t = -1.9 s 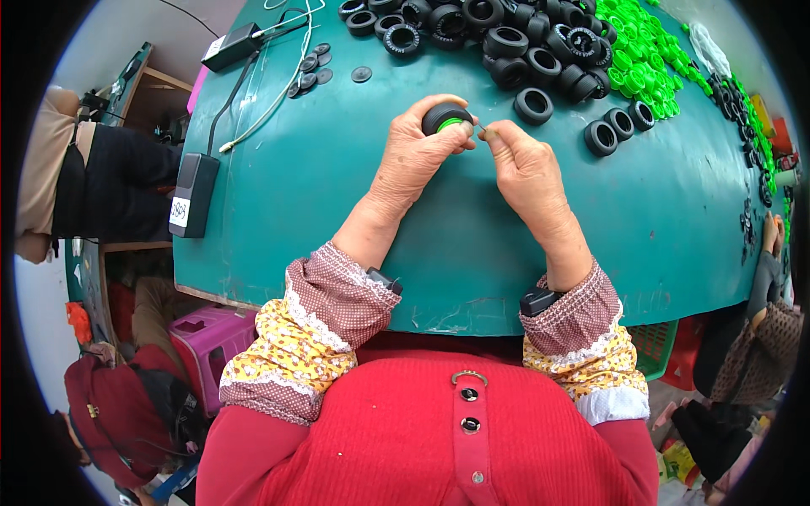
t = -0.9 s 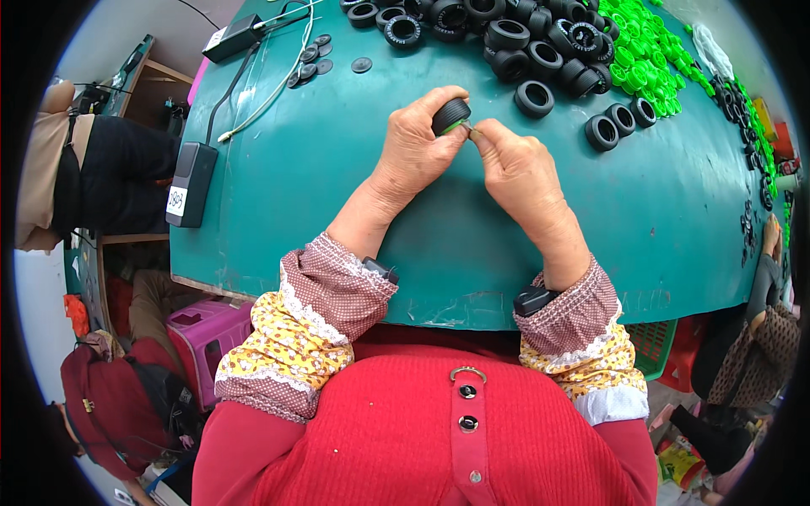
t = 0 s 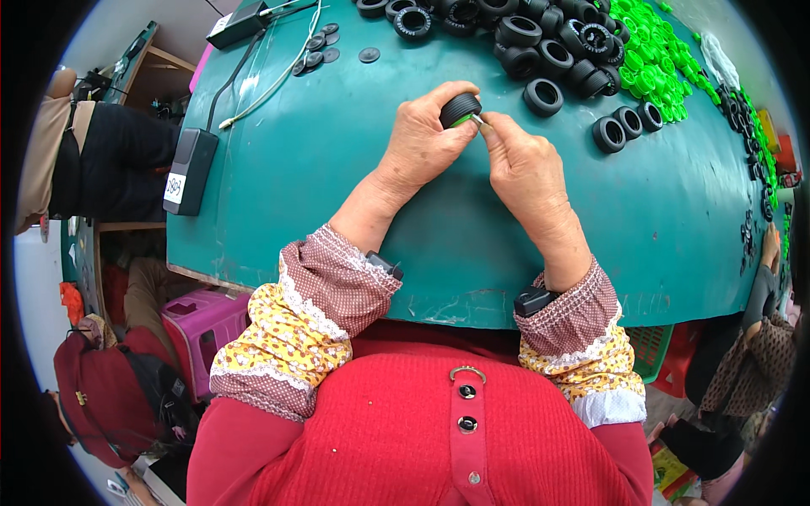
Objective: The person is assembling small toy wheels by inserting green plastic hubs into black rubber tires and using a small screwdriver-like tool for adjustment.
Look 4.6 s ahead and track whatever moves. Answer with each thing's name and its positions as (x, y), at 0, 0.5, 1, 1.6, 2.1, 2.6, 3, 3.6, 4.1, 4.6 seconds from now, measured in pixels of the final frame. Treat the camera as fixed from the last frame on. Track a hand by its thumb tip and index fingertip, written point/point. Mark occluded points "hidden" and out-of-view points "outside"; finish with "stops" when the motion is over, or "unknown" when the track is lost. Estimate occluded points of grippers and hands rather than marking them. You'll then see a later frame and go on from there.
black toy wheel with green hub: (459, 110) (469, 117) (471, 111) (463, 125) (475, 124) (471, 121) (472, 117) (472, 117) (462, 116) (437, 109)
yellow-handled screwdriver: (480, 121) (480, 130) hidden hidden hidden hidden hidden hidden hidden (506, 113)
left hand: (471, 124)/(476, 94) (460, 119)/(472, 98) (480, 115)/(486, 81) (490, 115)/(495, 77) (479, 133)/(479, 113) (477, 132)/(481, 105) (478, 130)/(486, 103) (484, 129)/(483, 98) (468, 124)/(467, 102) (405, 76)/(444, 101)
right hand: (486, 130)/(488, 128) (488, 139)/(489, 137) (489, 120)/(494, 130) (503, 111)/(515, 130) (485, 129)/(499, 139) (488, 123)/(498, 142) (489, 121)/(495, 138) (492, 120)/(500, 138) (480, 125)/(490, 138) (514, 123)/(519, 113)

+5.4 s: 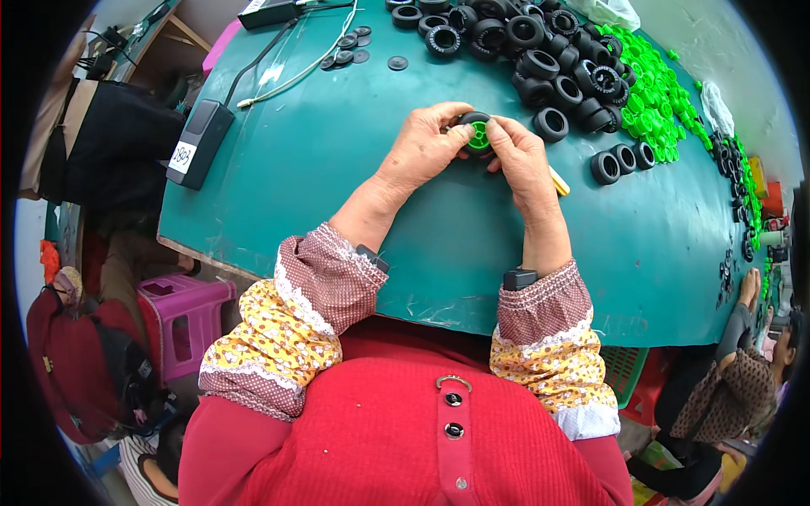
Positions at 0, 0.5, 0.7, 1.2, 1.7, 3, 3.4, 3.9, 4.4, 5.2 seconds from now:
black toy wheel with green hub: (477, 134) (475, 143) (479, 129) (480, 122) (480, 137) (458, 117) (472, 138) (475, 130) (484, 137) (483, 128)
left hand: (473, 127)/(476, 112) (476, 127)/(480, 127) (467, 114)/(477, 120) (478, 124)/(480, 116) (485, 142)/(489, 143) (452, 105)/(471, 118) (474, 118)/(475, 131) (477, 119)/(478, 132) (496, 139)/(501, 121) (472, 118)/(476, 114)
right hand: (489, 121)/(478, 124) (487, 121)/(473, 124) (497, 117)/(479, 120) (505, 102)/(481, 103) (494, 108)/(476, 117) (454, 139)/(468, 96) (444, 160)/(465, 108) (494, 111)/(476, 110) (511, 109)/(484, 130) (452, 159)/(482, 111)

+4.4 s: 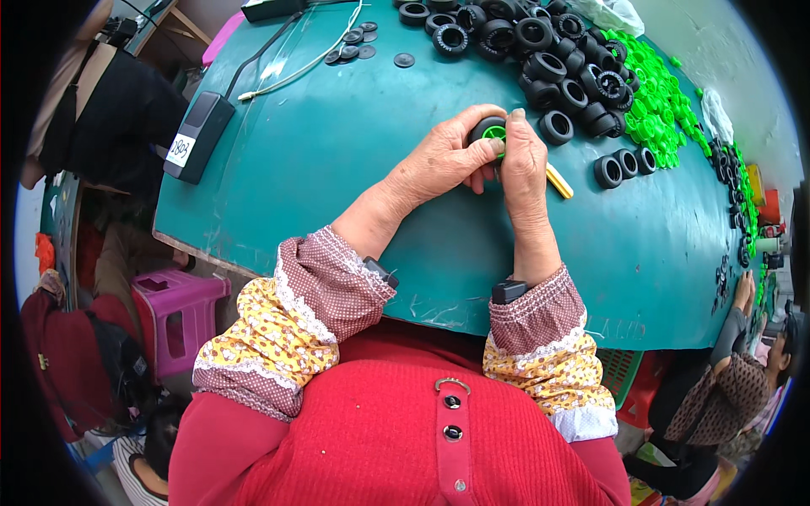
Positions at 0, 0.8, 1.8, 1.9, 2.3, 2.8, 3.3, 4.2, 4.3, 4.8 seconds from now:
black toy wheel with green hub: (491, 138) (490, 129) (478, 142) (477, 142) (481, 140) (476, 142) (469, 147) (474, 158) (495, 149) (479, 148)
left hand: (504, 141)/(509, 122) (480, 118)/(482, 114) (482, 137)/(480, 109) (481, 137)/(478, 107) (477, 131)/(467, 106) (478, 132)/(468, 103) (463, 143)/(465, 101) (470, 129)/(470, 116) (478, 139)/(481, 135) (475, 158)/(481, 161)
right hand: (519, 111)/(491, 131) (458, 159)/(489, 112) (449, 157)/(479, 122) (448, 159)/(476, 123) (448, 151)/(486, 117) (451, 151)/(480, 124) (444, 177)/(459, 111) (449, 164)/(480, 124) (457, 159)/(495, 122) (454, 171)/(481, 99)

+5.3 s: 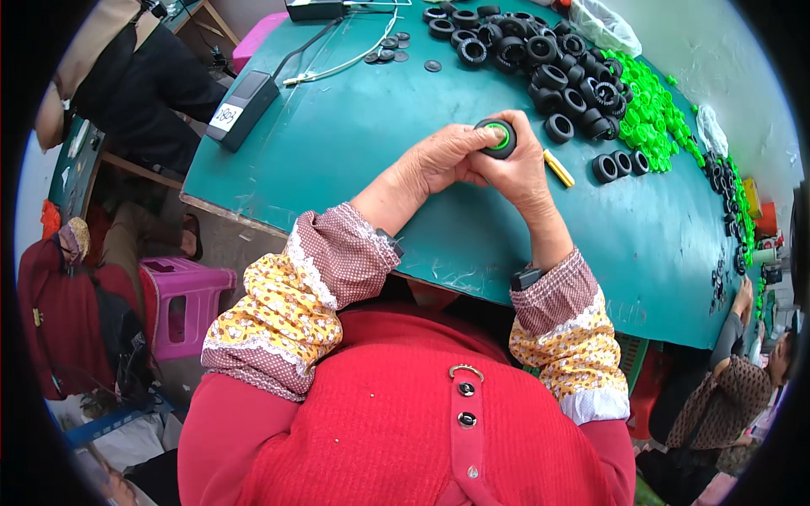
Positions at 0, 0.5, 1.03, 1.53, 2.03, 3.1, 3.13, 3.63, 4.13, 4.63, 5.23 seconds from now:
black toy wheel with green hub: (496, 138) (486, 142) (508, 141) (492, 139) (501, 142) (481, 137) (479, 139) (455, 125) (467, 121) (489, 122) (479, 128)
left hand: (495, 131)/(504, 143) (490, 139)/(498, 153) (507, 139)/(510, 157) (492, 133)/(498, 144) (493, 121)/(503, 132) (485, 107)/(484, 117) (484, 107)/(483, 118) (455, 94)/(462, 102) (460, 112)/(471, 116) (477, 116)/(478, 126) (466, 126)/(475, 127)
right hand: (469, 154)/(491, 126) (463, 157)/(472, 124) (481, 154)/(494, 126) (469, 151)/(483, 122) (474, 155)/(493, 126) (498, 102)/(479, 122) (497, 102)/(479, 123) (439, 145)/(466, 106) (452, 129)/(475, 107) (456, 133)/(481, 117) (453, 144)/(474, 104)

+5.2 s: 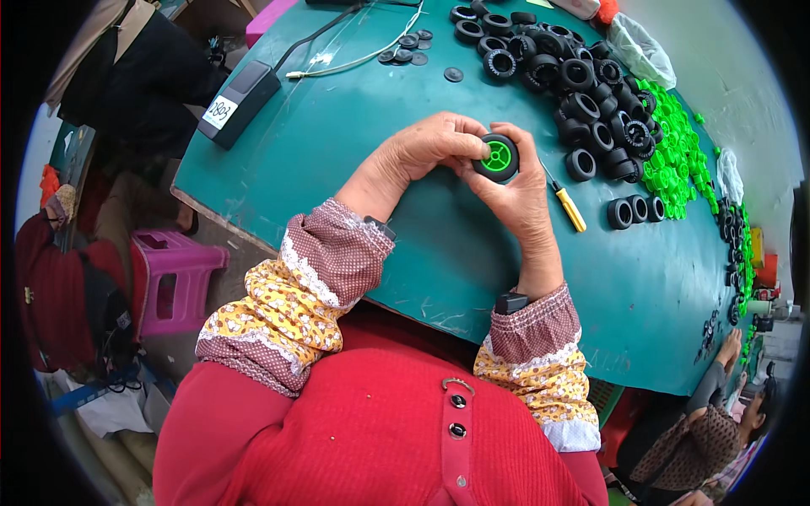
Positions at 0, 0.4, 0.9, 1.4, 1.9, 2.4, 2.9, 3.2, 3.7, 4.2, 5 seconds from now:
black toy wheel with green hub: (496, 157) (498, 156) (484, 146) (499, 155) (476, 151) (471, 145) (478, 151) (476, 155) (471, 144) (477, 151) (480, 147)
left hand: (483, 153)/(493, 152) (495, 150)/(503, 151) (481, 107)/(499, 124) (495, 111)/(511, 127) (479, 117)/(492, 133) (468, 106)/(483, 123) (477, 101)/(498, 130) (479, 110)/(496, 129) (469, 109)/(481, 124) (476, 97)/(495, 131) (483, 113)/(491, 128)
right hand: (465, 172)/(495, 129) (465, 168)/(495, 137) (455, 164)/(495, 118) (473, 167)/(505, 124) (444, 179)/(489, 122) (451, 172)/(485, 125) (464, 180)/(485, 126) (463, 174)/(489, 126) (459, 170)/(487, 124) (469, 169)/(489, 123) (467, 171)/(489, 123)

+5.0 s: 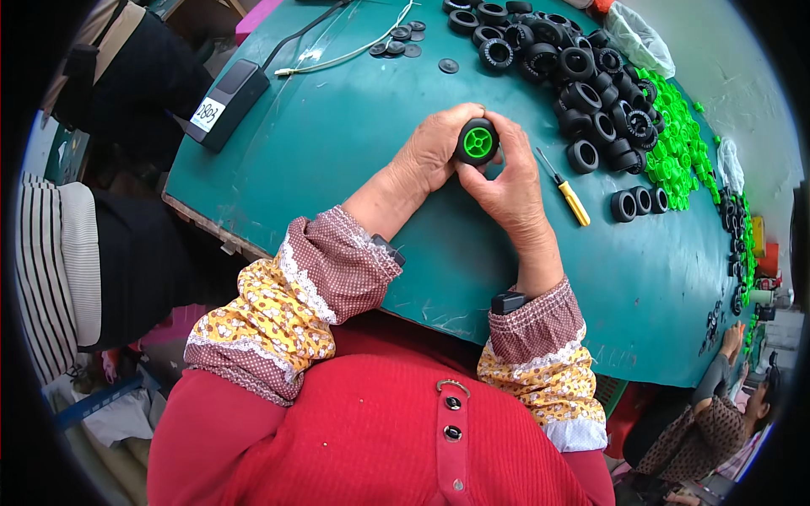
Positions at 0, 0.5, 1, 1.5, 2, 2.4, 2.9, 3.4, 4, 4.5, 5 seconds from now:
black toy wheel with green hub: (477, 142) (481, 151) (491, 130) (544, 127) (510, 115) (502, 148) (504, 161) (501, 165) (502, 152) (506, 159) (504, 146)
left hand: (480, 106)/(489, 121) (485, 108)/(501, 127) (482, 93)/(503, 126) (479, 102)/(482, 122) (489, 107)/(491, 127) (500, 139)/(506, 135) (506, 135)/(511, 142) (499, 137)/(509, 151) (509, 153)/(508, 138) (504, 166)/(512, 152) (507, 151)/(505, 141)
right hand: (465, 167)/(486, 116) (463, 167)/(487, 122) (477, 153)/(483, 126) (570, 134)/(513, 119) (518, 124)/(500, 122) (505, 159)/(504, 141) (523, 147)/(507, 158) (525, 154)/(507, 165) (526, 140)/(505, 149) (530, 140)/(504, 151) (534, 141)/(509, 150)

